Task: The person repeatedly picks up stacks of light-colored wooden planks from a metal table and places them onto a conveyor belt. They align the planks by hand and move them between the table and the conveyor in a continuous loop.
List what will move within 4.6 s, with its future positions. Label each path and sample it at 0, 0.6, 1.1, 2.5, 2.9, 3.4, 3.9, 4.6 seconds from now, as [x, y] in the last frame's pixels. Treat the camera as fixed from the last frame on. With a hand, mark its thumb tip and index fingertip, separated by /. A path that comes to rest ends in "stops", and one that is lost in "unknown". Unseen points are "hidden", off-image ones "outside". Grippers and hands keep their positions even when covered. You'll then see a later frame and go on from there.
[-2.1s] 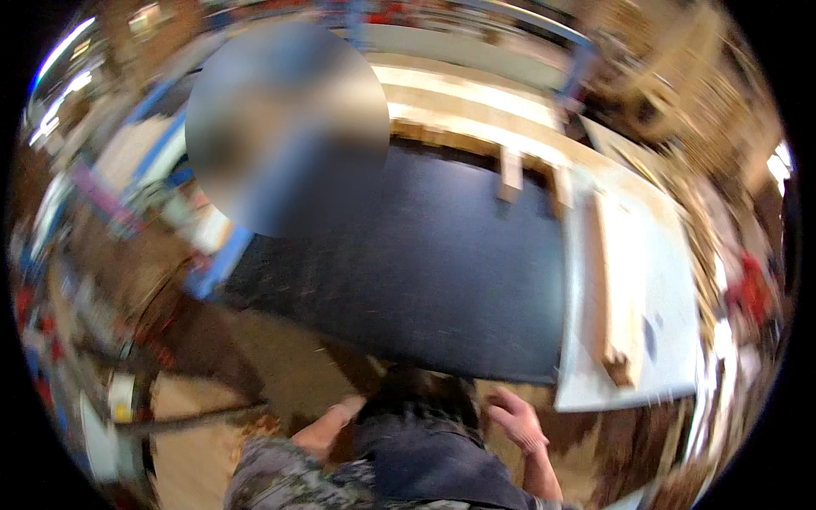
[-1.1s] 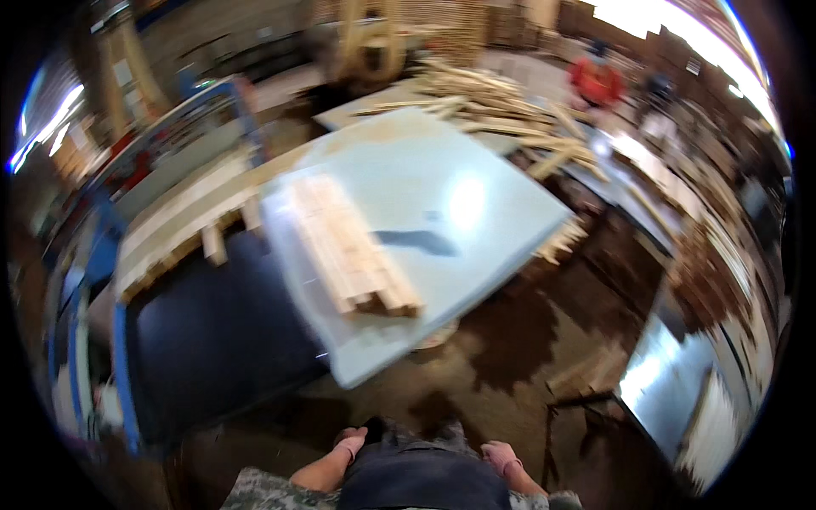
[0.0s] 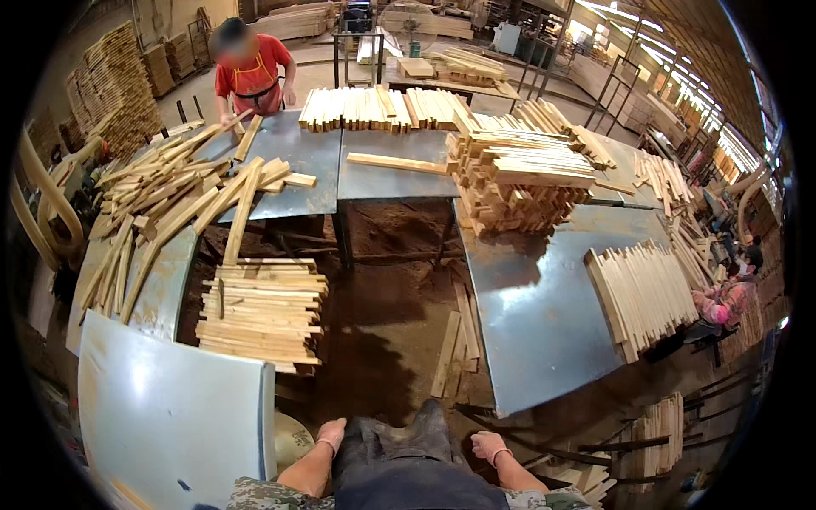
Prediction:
single light wooden plank: [396, 163] [396, 163] [396, 163] [380, 136] [377, 118] [363, 114] stops
bundle of light wooden planks: [376, 110] [376, 110] [376, 110] [376, 110] [376, 110] [376, 110] [366, 108] [355, 111]
left hand: [344, 422]/[339, 426] [329, 370]/[328, 371] [361, 230]/[354, 235] [375, 135]/[379, 145] [358, 141]/[354, 147] [334, 137]/[320, 142] [326, 133]/[314, 138] [329, 137]/[321, 143]
right hand: [468, 445]/[469, 444] [440, 340]/[441, 341] [412, 257]/[413, 262] [373, 150]/[369, 156] [378, 126]/[378, 129] [393, 133]/[404, 128] [391, 141]/[407, 136] [397, 146]/[404, 141]

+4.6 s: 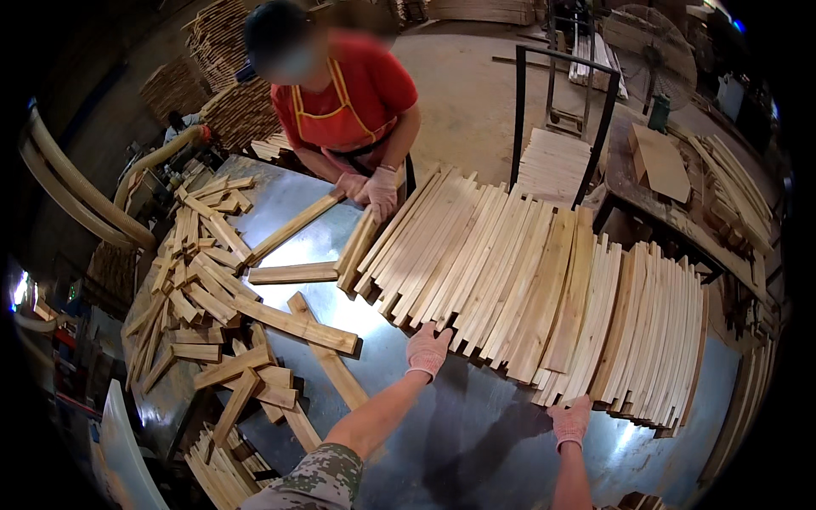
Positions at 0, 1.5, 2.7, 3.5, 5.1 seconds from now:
single light wooden plank: [543, 296] [463, 450] [427, 499] [425, 505] outside
bundle of light wooden planks: [529, 288] [454, 452] outside outside outside
left hand: [447, 330]/[434, 328] [389, 437]/[374, 420] outside/[390, 505] outside/[390, 503] outside/[283, 509]
right hand: [553, 412]/[577, 399] [508, 492]/[520, 494] outside outside outside

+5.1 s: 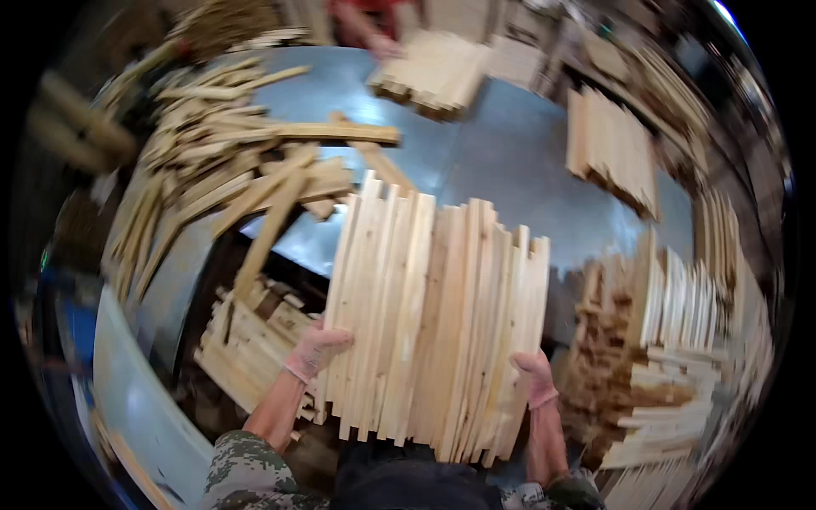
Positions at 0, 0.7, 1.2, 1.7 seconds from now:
single light wooden plank: [441, 323] [220, 450] [186, 465] [166, 442]
bundle of light wooden planks: [432, 321] [219, 455] [188, 469] [166, 442]
left hand: [348, 333]/[356, 313] [208, 488]/[202, 469] [165, 489]/[175, 479] [135, 470]/[121, 469]
right hand: [521, 356]/[513, 337] [245, 419]/[245, 395] [192, 427]/[197, 422] [159, 419]/[158, 403]

